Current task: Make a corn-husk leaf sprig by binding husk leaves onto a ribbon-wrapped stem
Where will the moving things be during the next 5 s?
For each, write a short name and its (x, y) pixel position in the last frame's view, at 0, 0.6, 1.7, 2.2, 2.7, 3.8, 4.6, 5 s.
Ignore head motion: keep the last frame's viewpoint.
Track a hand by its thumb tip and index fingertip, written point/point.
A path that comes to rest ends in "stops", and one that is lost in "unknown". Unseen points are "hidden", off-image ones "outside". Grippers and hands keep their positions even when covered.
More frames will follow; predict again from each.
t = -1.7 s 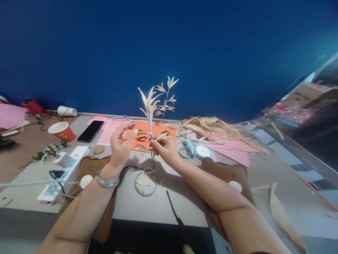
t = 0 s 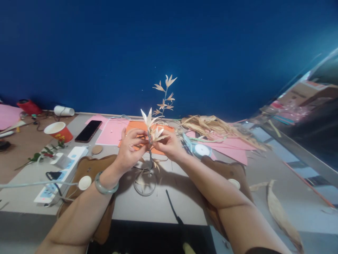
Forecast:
corn-husk leaf sprig with blue ribbon-wrapped stem: (150, 140) (151, 139) (146, 138) (147, 139) (143, 139) (145, 142) stops
left hand: (150, 144)/(150, 146) (150, 142)/(149, 145) (146, 139)/(146, 141) (145, 139)/(145, 139) (140, 134)/(135, 137) (142, 137)/(141, 139) (144, 139)/(139, 135) (140, 137)/(138, 137)
right hand: (152, 143)/(153, 139) (152, 140)/(154, 140) (151, 137)/(155, 142) (146, 146)/(148, 143) (144, 145)/(146, 145) (145, 145)/(150, 149) (145, 144)/(148, 148) (145, 144)/(146, 147)

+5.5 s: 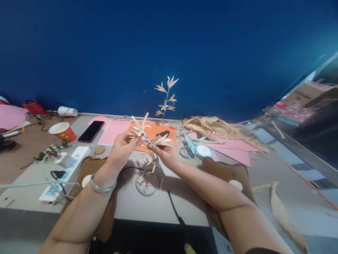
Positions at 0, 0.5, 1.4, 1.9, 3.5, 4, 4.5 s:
corn-husk leaf sprig with blue ribbon-wrapped stem: (148, 141) (148, 143) (155, 135) (157, 134) (150, 142) (151, 140) (148, 141)
left hand: (145, 138)/(142, 137) (144, 139)/(142, 139) (147, 139)/(140, 125) (147, 140)/(148, 140) (146, 152)/(129, 123) (142, 147)/(138, 138) unknown
right hand: (147, 145)/(150, 148) (148, 148)/(147, 148) (152, 137)/(152, 142) (155, 134)/(154, 140) (150, 146)/(152, 147) stops

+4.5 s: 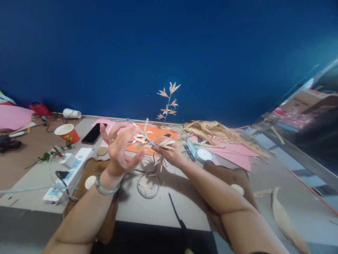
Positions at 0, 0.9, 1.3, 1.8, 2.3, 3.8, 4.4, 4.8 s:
corn-husk leaf sprig with blue ribbon-wrapped stem: (151, 143) (152, 142) (158, 136) (168, 127) (159, 136) (175, 124) (176, 123) (157, 120)
right hand: (153, 147)/(156, 148) (154, 146)/(157, 147) (158, 139)/(161, 144) (167, 130)/(169, 135) (161, 139)/(162, 140) (173, 125)/(171, 129) (174, 125)/(170, 127) (162, 135)/(160, 132)

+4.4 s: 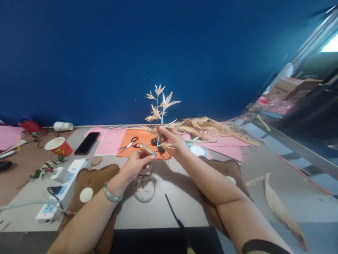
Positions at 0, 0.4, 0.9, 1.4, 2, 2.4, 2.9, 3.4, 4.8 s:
corn-husk leaf sprig with blue ribbon-wrapped stem: (162, 124) (144, 124) (143, 125) (142, 124) (142, 126) (135, 133) (133, 133) (137, 131) (128, 142)
left hand: (157, 156)/(155, 159) (148, 147)/(148, 151) (151, 147)/(149, 153) (150, 147)/(149, 154) (145, 147)/(142, 140) (139, 143)/(137, 140) (136, 143)/(137, 145) (126, 137)/(119, 127) (124, 137)/(124, 141)
right hand: (159, 127)/(157, 128) (150, 138)/(149, 134) (146, 141)/(148, 141) (147, 139)/(148, 144) (144, 142)/(149, 147) (141, 149)/(146, 154) (139, 151)/(142, 156) (144, 145)/(147, 148) (138, 153)/(143, 158)

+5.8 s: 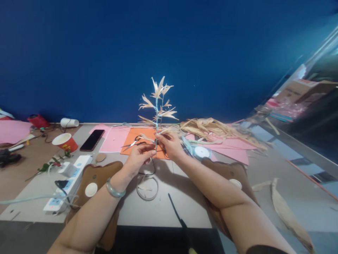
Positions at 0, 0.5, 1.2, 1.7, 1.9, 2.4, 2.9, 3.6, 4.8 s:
corn-husk leaf sprig with blue ribbon-wrapped stem: (157, 118) (152, 120) (143, 117) (141, 115) (140, 115) (137, 114) (142, 114) (142, 114) (134, 112)
left hand: (156, 150)/(155, 147) (153, 147)/(151, 151) (147, 142)/(145, 146) (148, 144)/(147, 144) (149, 144)/(147, 144) (147, 142)/(147, 141) (151, 144)/(150, 144) (151, 144)/(151, 143) (142, 140)/(141, 140)
right hand: (155, 134)/(158, 138) (151, 139)/(153, 142) (145, 149)/(147, 150) (147, 146)/(149, 149) (146, 146)/(148, 149) (149, 143)/(149, 141) (151, 142)/(153, 143) (151, 141)/(151, 141) (153, 156)/(155, 157)

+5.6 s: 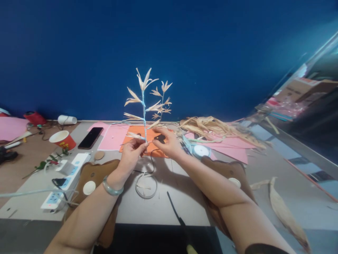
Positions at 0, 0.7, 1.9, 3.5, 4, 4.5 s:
corn-husk leaf sprig with blue ribbon-wrapped stem: (144, 111) (151, 114) (158, 116) hidden (152, 145) (155, 139)
left hand: (149, 143)/(146, 143) (152, 146)/(150, 147) (153, 148)/(150, 142) unknown
right hand: (154, 140)/(151, 129) (149, 141)/(150, 142) (150, 139)/(149, 140) unknown

